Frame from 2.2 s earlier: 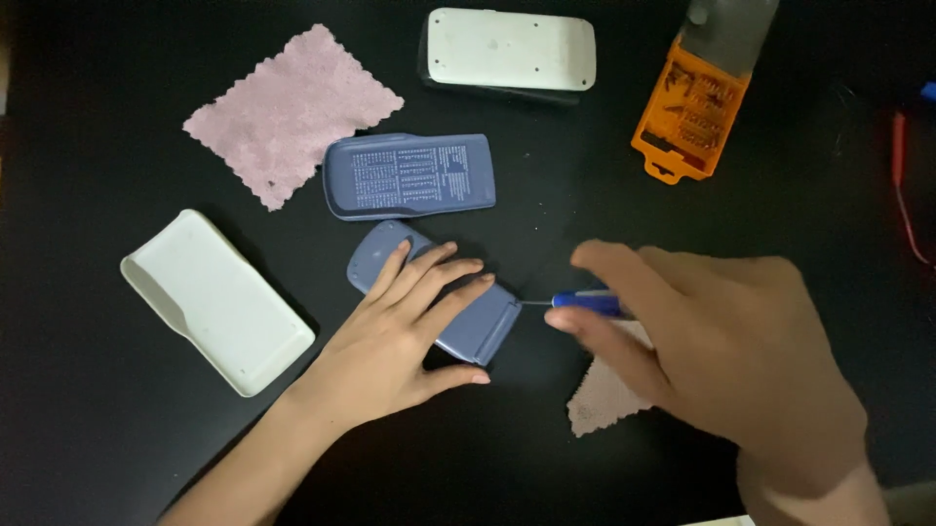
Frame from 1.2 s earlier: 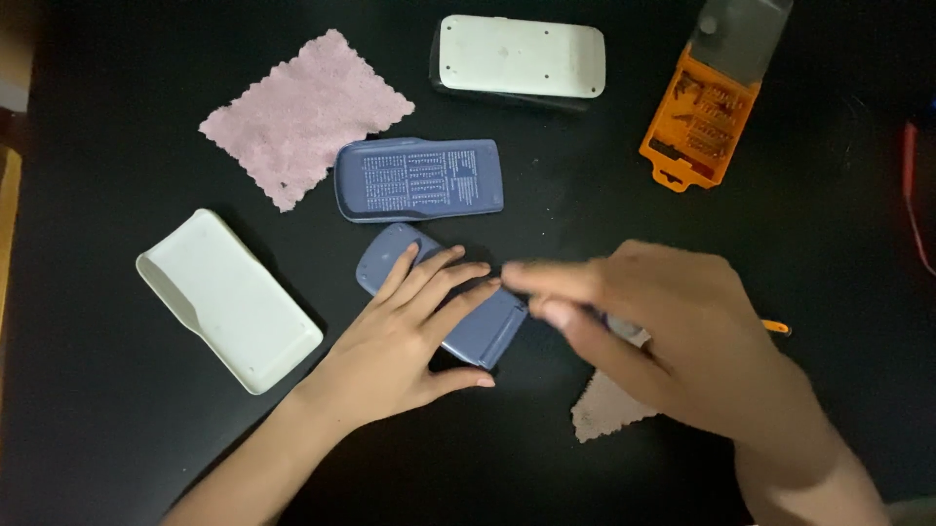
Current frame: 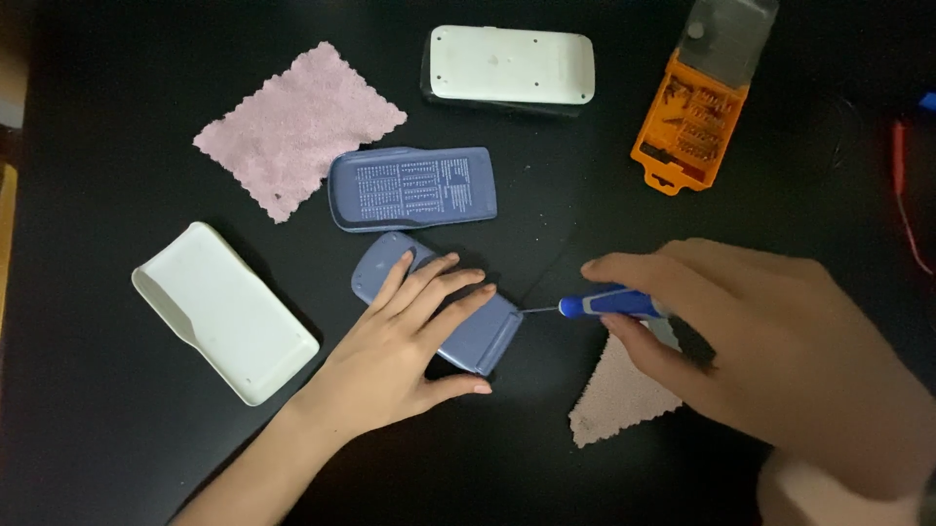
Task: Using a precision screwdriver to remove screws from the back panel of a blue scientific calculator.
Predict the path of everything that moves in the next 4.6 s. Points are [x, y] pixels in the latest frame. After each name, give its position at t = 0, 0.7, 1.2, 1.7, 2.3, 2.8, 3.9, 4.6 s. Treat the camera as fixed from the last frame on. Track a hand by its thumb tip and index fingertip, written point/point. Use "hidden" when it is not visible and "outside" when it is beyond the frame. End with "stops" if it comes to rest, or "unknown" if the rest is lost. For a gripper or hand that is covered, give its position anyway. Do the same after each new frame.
blue and grey precision screwdriver: [600, 304] [625, 315] [615, 327] [630, 316] [625, 314] [621, 306] [538, 272] [525, 278]
tiny metal screw: hidden [486, 327] [472, 341] [373, 269] [274, 198] [276, 197] hidden hidden
left hand: [492, 390]/[493, 294] [481, 361]/[480, 311] [475, 360]/[472, 335] [388, 269]/[388, 276] [265, 205]/[258, 199] [259, 207]/[264, 195] [477, 390]/[458, 272] [476, 393]/[457, 273]
right hand: [617, 334]/[600, 275] [661, 356]/[628, 282] [648, 370]/[624, 287] [677, 368]/[635, 272] [668, 369]/[634, 273] [666, 361]/[633, 263] [556, 292]/[546, 247] [545, 297]/[527, 255]

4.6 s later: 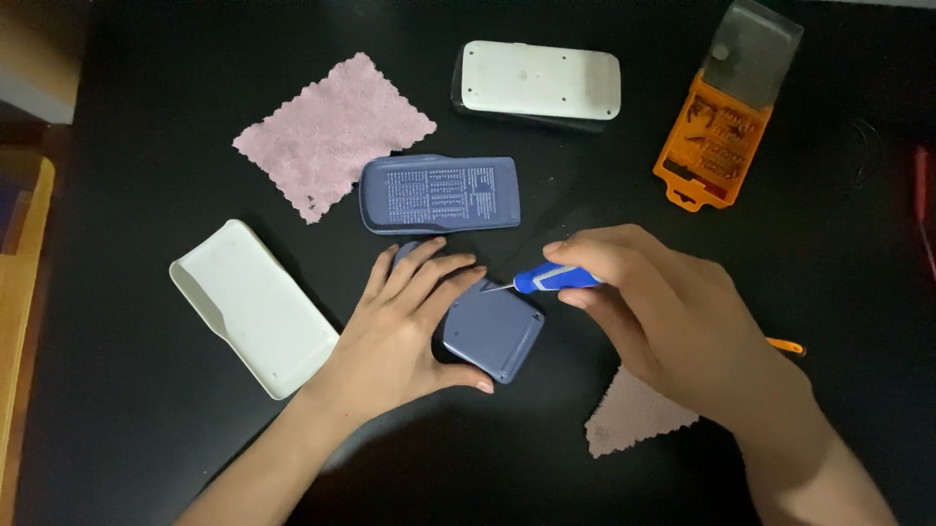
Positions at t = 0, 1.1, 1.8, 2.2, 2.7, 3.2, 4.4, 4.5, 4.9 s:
blue and grey precision screwdriver: [553, 278] [523, 324] [537, 300] [539, 295] [526, 274] [502, 261] [503, 281] [500, 285] [501, 269]
left hand: [495, 391]/[482, 273] [498, 388]/[482, 273] [497, 386]/[483, 272] [496, 385]/[484, 271] [495, 384]/[483, 267] [492, 392]/[473, 265] [488, 354]/[488, 276] [484, 346]/[486, 275] [479, 293]/[486, 277]
right hand: [571, 297]/[556, 255] [557, 383]/[514, 329] [560, 321]/[534, 288] [563, 312]/[539, 281] [513, 291]/[560, 258] [499, 246]/[516, 235] [523, 276]/[457, 262] [518, 282]/[448, 269] [511, 267]/[464, 225]

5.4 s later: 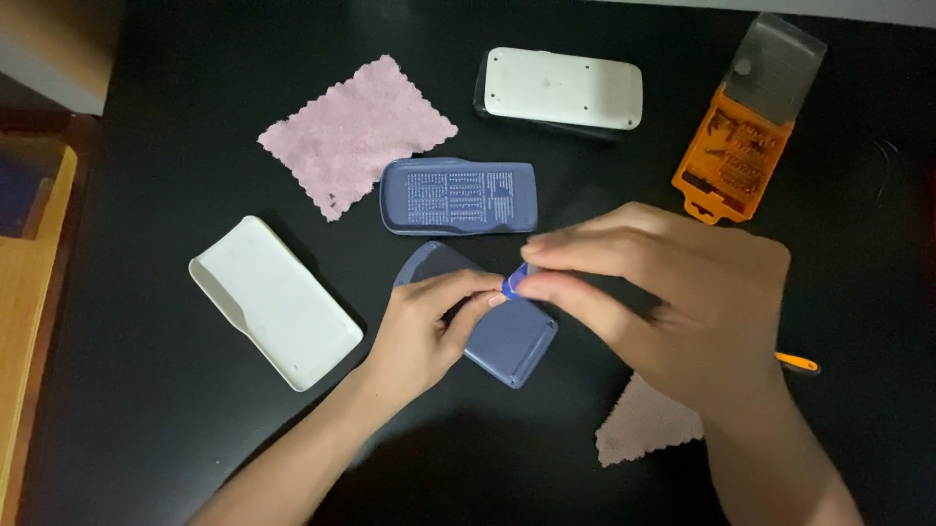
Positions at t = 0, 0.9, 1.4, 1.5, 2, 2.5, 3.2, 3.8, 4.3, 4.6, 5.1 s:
blue and grey precision screwdriver: [516, 279] [520, 275] [535, 264] [532, 267] [520, 270] [522, 267] [523, 270] [529, 274] [525, 276] [534, 269] [544, 268]
right hand: [516, 274]/[524, 251] [495, 286]/[536, 237] [506, 277]/[556, 245] [518, 264]/[546, 260] [505, 286]/[496, 229] [521, 281]/[506, 225] [520, 275]/[520, 241] [545, 275]/[518, 251] [544, 277]/[512, 238] [513, 284]/[539, 232] [526, 287]/[560, 238]

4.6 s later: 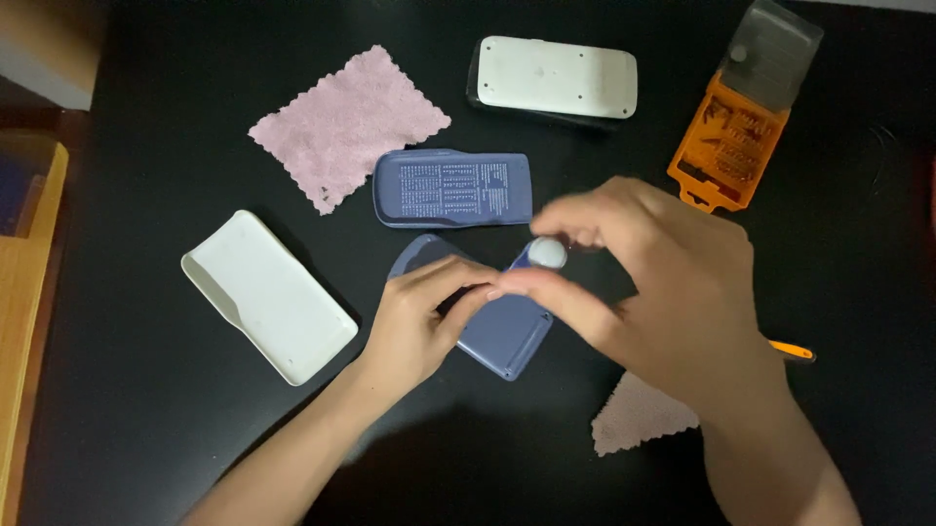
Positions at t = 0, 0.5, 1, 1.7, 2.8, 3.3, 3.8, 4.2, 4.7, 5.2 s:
blue and grey precision screwdriver: [528, 260] [538, 259] [561, 266] [603, 245] [624, 230] [591, 250] [514, 280] [515, 282] [520, 265] [498, 293]
tiny metal screw: hidden hidden [490, 290] [480, 281] [318, 191] hidden hidden hidden hidden hidden
left hand: [498, 293]/[502, 283] [501, 294]/[505, 282] [463, 275]/[487, 269] [478, 287]/[479, 273] [306, 200]/[308, 182] [437, 290]/[434, 249] [480, 362]/[465, 257] [480, 362]/[465, 258] [482, 363]/[467, 259] [495, 364]/[476, 259]
right hand: [506, 275]/[531, 222] [519, 278]/[552, 228] [598, 271]/[579, 238] [674, 242]/[671, 185] [699, 241]/[688, 176] [637, 261]/[638, 201] [532, 302]/[533, 246] [531, 304]/[532, 248] [510, 273]/[543, 229] [502, 314]/[495, 263]

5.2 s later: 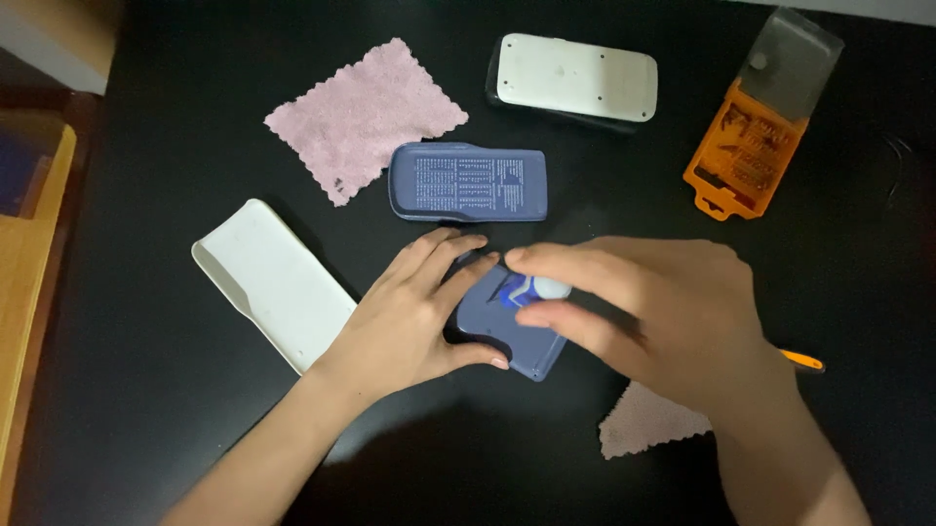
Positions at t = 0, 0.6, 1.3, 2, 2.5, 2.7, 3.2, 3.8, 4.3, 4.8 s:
blue and grey precision screwdriver: [524, 292] [546, 310] [538, 329] [555, 314] [544, 319] [547, 314] [550, 309] [540, 317] [530, 328] [524, 322]
left hand: [510, 364]/[494, 258] [512, 375]/[506, 259] [511, 375]/[505, 258] [511, 378]/[506, 258] [513, 377]/[508, 258] [511, 377]/[506, 259] [511, 373]/[507, 258] [511, 376]/[507, 258] [507, 377]/[514, 267] [499, 338]/[515, 329]
right hand: [527, 314]/[521, 263] [543, 341]/[531, 295] [538, 363]/[525, 316] [552, 342]/[551, 298] [540, 353]/[538, 310] [542, 348]/[538, 307] [545, 340]/[544, 302] [527, 363]/[540, 304] [529, 361]/[489, 294] [519, 358]/[482, 258]

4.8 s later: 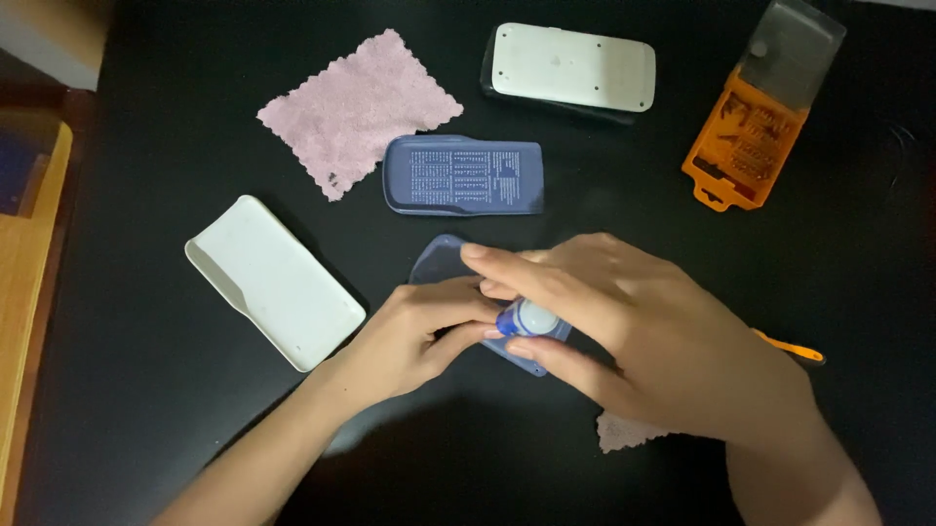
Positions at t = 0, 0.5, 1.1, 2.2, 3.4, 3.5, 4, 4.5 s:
blue and grey precision screwdriver: [521, 319] [523, 322] [519, 328] [520, 326] [510, 347] [518, 330] [516, 331] [521, 340]
right hand: [515, 355]/[476, 254] [505, 344]/[546, 302] [497, 365]/[527, 287] [496, 349]/[534, 278] [531, 360]/[489, 322] [524, 366]/[497, 294] [536, 355]/[496, 293] [560, 361]/[493, 302]

